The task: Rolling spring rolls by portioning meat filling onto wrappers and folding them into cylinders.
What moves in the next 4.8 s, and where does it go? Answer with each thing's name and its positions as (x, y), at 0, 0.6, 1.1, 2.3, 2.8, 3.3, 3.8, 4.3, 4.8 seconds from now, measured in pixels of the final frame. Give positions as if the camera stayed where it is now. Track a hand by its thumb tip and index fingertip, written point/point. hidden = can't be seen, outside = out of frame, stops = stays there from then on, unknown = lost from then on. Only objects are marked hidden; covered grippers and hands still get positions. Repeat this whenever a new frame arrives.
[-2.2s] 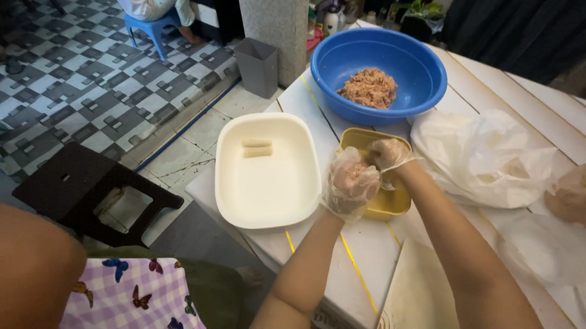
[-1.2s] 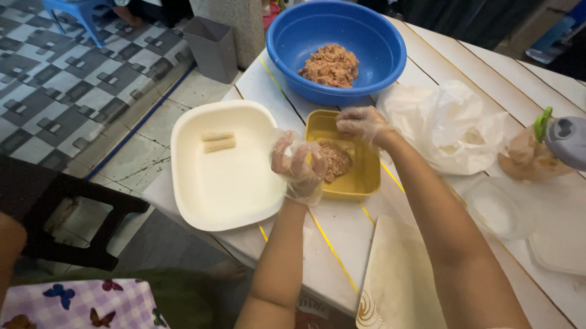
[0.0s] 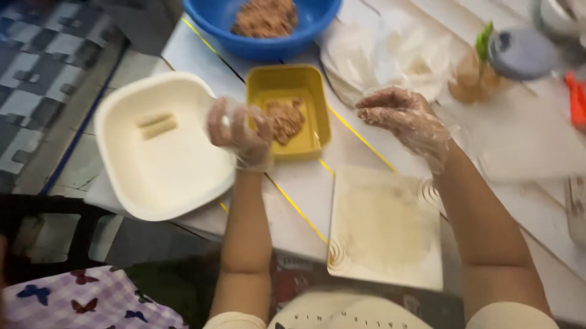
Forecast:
small lump of meat filling: (363, 115) (420, 192) hidden (381, 223) stops
left hand: (256, 117)/(241, 113) (281, 113)/(266, 110) (302, 113)/(289, 111) (291, 122)/(269, 113) (262, 115)/(252, 109) (264, 117)/(254, 110) (270, 114)/(262, 109) (266, 116)/(259, 111) (260, 115)/(253, 111)
right hand: (371, 114)/(368, 97) (430, 195)/(431, 181) (396, 192)/(401, 182) (404, 211)/(400, 205) (473, 146)/(482, 151) (472, 154)/(465, 146) (486, 160)/(478, 154) (493, 164)/(486, 156) (493, 164)/(485, 156)

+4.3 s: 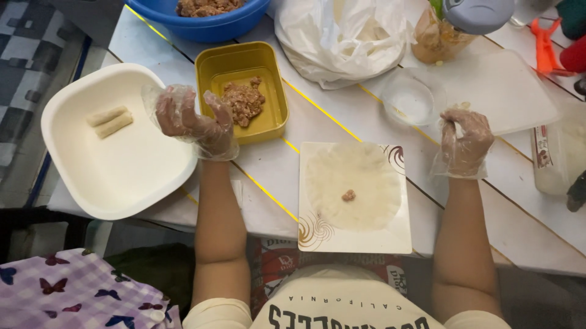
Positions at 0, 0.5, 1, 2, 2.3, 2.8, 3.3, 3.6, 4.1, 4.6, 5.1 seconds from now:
left hand: (202, 98)/(190, 94) (199, 98)/(186, 94) (200, 96)/(185, 93) (203, 96)/(190, 94) (202, 95)/(187, 92) (207, 96)/(194, 91) (202, 96)/(187, 95) (203, 96)/(186, 94) (198, 91)/(185, 92) (205, 94)/(187, 90) (198, 87)/(173, 85)
right hand: (452, 123)/(444, 116) (452, 123)/(444, 115) (453, 121)/(443, 115) (453, 121)/(447, 114) (454, 121)/(446, 115) (453, 118)/(449, 115) (462, 125)/(456, 115) (460, 126)/(452, 116) (460, 120)/(456, 115) (464, 124)/(458, 119) (470, 115)/(461, 111)

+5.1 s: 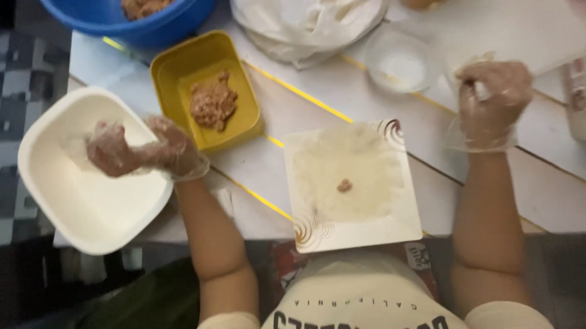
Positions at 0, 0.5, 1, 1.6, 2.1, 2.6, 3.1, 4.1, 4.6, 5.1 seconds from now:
right hand: (473, 77)/(460, 74) (470, 83)/(461, 75) (478, 74)/(463, 75) (474, 84)/(461, 76) (471, 87)/(457, 76) (480, 81)/(464, 76) (477, 81)/(463, 74) (483, 83)/(469, 80) (480, 86)/(470, 84) (479, 86)/(463, 80)

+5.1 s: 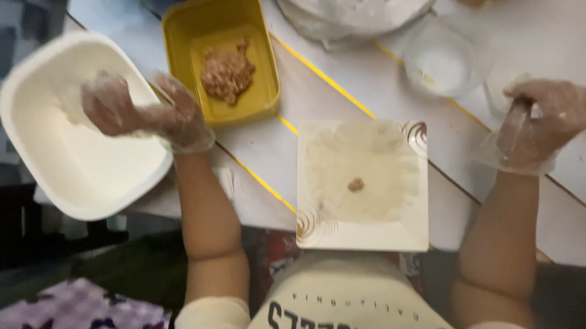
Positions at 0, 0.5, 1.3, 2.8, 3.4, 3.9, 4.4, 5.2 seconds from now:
small lump of meat filling: (355, 185) (355, 185) (355, 185) (355, 185) (355, 185) (355, 185) (353, 185) (361, 197)
left hand: (154, 77)/(118, 84) (151, 78)/(118, 82) (144, 183)/(83, 187) (268, 145)/(267, 132) (271, 151)/(271, 141) (296, 180)/(292, 174) (314, 190)/(310, 177) (324, 189)/(322, 177)
right hand: (526, 102)/(509, 93) (527, 93)/(513, 86) (528, 105)/(511, 97) (460, 172)/(462, 167) (466, 178)/(460, 181) (453, 175)/(452, 178) (354, 192)/(354, 192) (380, 187)/(378, 182)

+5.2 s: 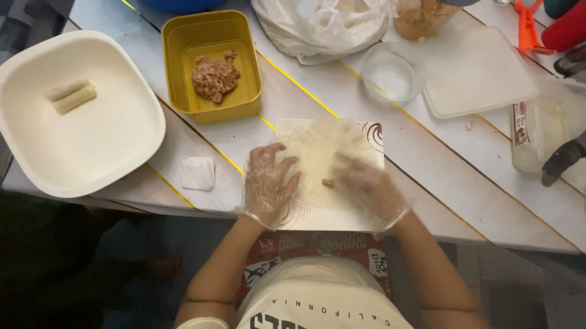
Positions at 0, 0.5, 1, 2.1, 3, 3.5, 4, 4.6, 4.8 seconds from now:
left hand: (297, 172)/(295, 162) (295, 147)/(289, 138) (318, 188)/(323, 177) (165, 83)/(134, 69) (160, 79)/(132, 96) (149, 77)/(127, 91) (151, 82)/(123, 88) (152, 81)/(128, 87) (152, 81)/(130, 88)
right hand: (344, 170)/(343, 165) (348, 133)/(349, 123) (327, 186)/(324, 175) (331, 116)/(325, 111) (222, 40)/(212, 37) (220, 58)/(214, 59) (204, 50)/(201, 47) (199, 53)/(195, 46) (204, 42)/(199, 33)

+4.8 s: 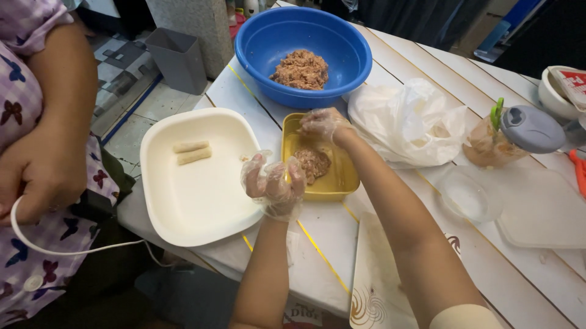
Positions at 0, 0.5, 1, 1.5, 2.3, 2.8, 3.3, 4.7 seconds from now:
right hand: (305, 132)/(303, 125) (302, 137)/(301, 128) (304, 133)/(301, 126) (300, 144)/(298, 141) (299, 146)/(297, 140) (296, 145)/(294, 138) (297, 134)/(295, 129) (298, 133)/(297, 128)

